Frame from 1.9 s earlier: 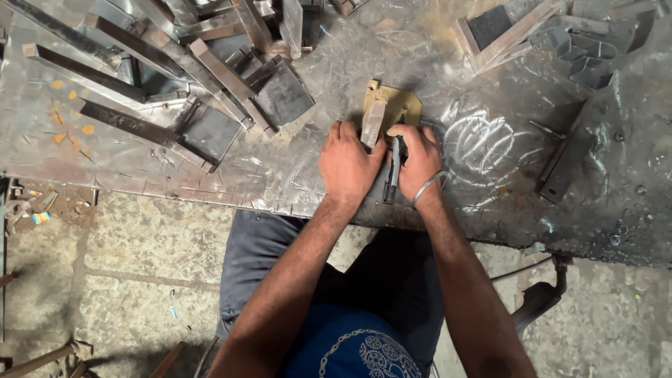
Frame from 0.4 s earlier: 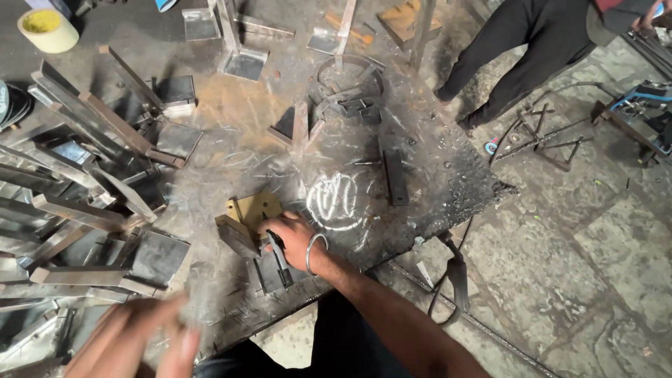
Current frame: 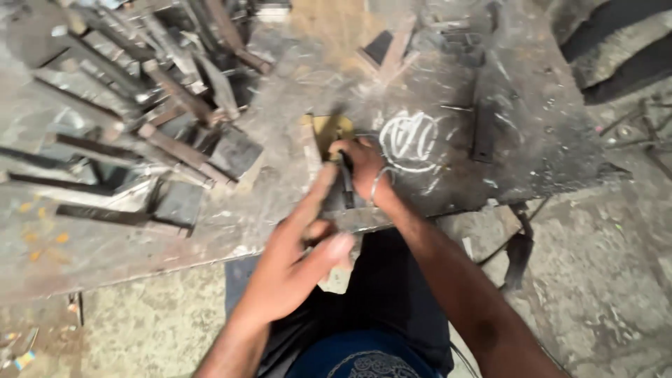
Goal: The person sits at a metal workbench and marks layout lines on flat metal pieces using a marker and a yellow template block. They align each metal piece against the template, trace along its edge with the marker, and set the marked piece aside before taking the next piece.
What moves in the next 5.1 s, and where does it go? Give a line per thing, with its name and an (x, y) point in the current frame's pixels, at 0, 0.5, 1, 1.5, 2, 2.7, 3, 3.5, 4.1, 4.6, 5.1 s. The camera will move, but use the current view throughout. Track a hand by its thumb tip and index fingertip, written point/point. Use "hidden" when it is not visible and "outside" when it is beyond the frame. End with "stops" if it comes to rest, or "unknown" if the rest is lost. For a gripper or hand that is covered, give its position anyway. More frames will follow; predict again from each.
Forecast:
black and grey marker: (346, 181) (352, 178) (353, 183) (352, 185) (409, 141) (411, 153) (412, 161) (412, 156) (408, 152) stops
left hand: (355, 250)/(332, 166) (317, 183)/(283, 128) (327, 184)/(313, 146) (328, 186)/(315, 148) stops
right hand: (338, 159)/(334, 145) (337, 174)/(340, 151) (338, 174)/(340, 154) (338, 176)/(339, 156) (381, 150)/(379, 144) (525, 162)/(509, 147) (389, 180)/(377, 166) (380, 157)/(379, 151) (375, 160)/(376, 157) stops

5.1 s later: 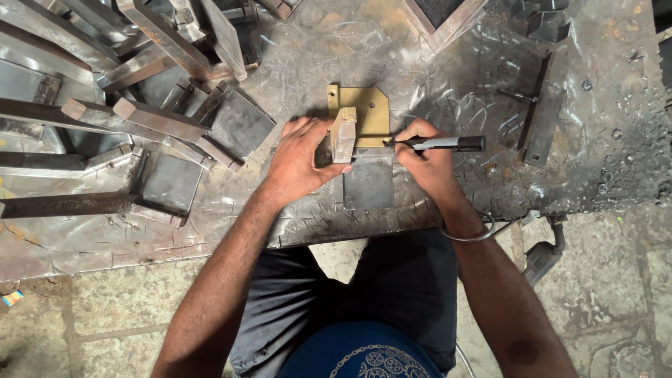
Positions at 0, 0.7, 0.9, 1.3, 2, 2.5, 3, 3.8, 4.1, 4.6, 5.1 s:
black and grey marker: (439, 143) (437, 141) (437, 141) (437, 140) (437, 139) (438, 140) (442, 140) (437, 165) (411, 178) (412, 168) (414, 166)
steel bracket with square plate and post: (357, 168) (356, 167) (356, 168) (356, 167) (356, 167) (359, 169) (361, 168) (361, 174) (361, 174) (322, 181) outside
left hand: (348, 171)/(338, 124) (348, 171)/(337, 123) (348, 171)/(338, 124) (348, 170)/(339, 123) (347, 171)/(337, 124) (349, 170)/(337, 125) (347, 167)/(339, 124) (335, 124)/(332, 76) (316, 123)/(330, 79) (314, 164)/(291, 148) outside
right hand: (398, 147)/(401, 142) (397, 146)/(399, 143) (396, 145)/(400, 142) (397, 145)/(399, 142) (397, 148)/(398, 143) (401, 152)/(400, 149) (404, 134)/(400, 131) (411, 144)/(418, 123) (388, 155)/(400, 131) (391, 145)/(401, 124) (391, 145)/(400, 125)

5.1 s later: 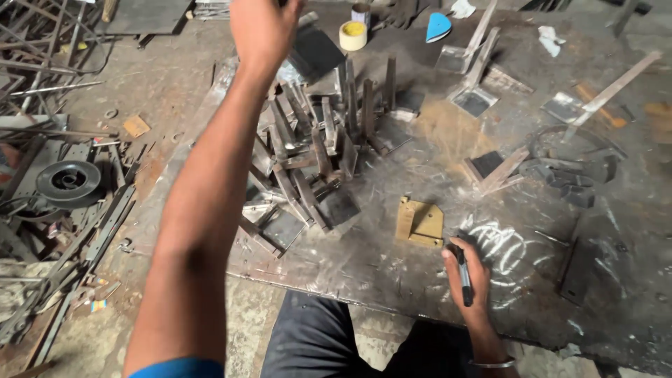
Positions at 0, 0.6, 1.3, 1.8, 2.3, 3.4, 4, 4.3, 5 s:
black and grey marker: (463, 274) (460, 283) (507, 131) (509, 34) (511, 63) (442, 265) (424, 260) stops
steel bracket with square plate and post: (472, 89) (472, 89) (472, 89) (479, 87) (456, 93) (404, 267) (403, 258) stops
left hand: outside (351, 57)/(330, 66) (353, 276)/(345, 248) (363, 288)/(344, 258) (361, 257)/(345, 238) (395, 261)/(383, 245) (403, 242)/(392, 215) (403, 245)/(390, 223) (403, 241)/(387, 226)
right hand: (446, 253)/(454, 240) (443, 260)/(449, 249) (485, 109)/(492, 98) (517, 16)/(524, 22) (492, 53)/(502, 44) (433, 251)/(446, 227) (424, 252)/(431, 230) stops

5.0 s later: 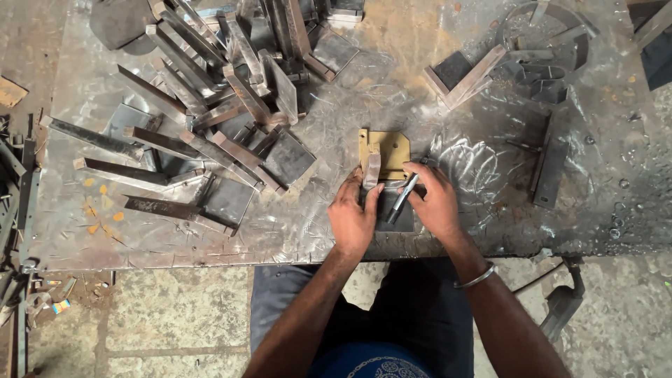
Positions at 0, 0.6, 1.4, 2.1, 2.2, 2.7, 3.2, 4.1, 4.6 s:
black and grey marker: (403, 197) (388, 192) (397, 190) (379, 209) stops
steel bracket with square plate and post: (384, 197) (380, 195) (385, 192) (369, 194) (370, 193) (370, 190) (372, 195) stops
right hand: (400, 189)/(406, 165) (387, 188)/(391, 169) (389, 180)/(396, 165) (380, 191)/(383, 175) stops

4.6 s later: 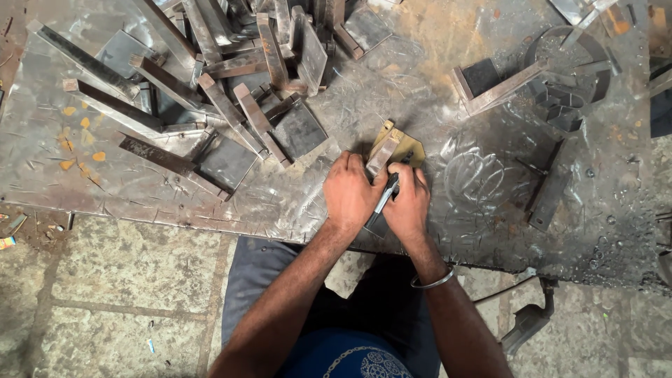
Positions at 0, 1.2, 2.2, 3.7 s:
black and grey marker: (382, 201) (388, 198) (478, 186) (457, 192)
steel bracket with square plate and post: (377, 187) (373, 191) (388, 201) (388, 202)
left hand: (381, 169)/(361, 164) (372, 188)/(381, 160) (382, 198)/(378, 163) (380, 200)/(378, 162)
right hand: (380, 184)/(392, 170) (375, 186)/(392, 172) (449, 174)/(443, 168) (422, 190)/(425, 188)

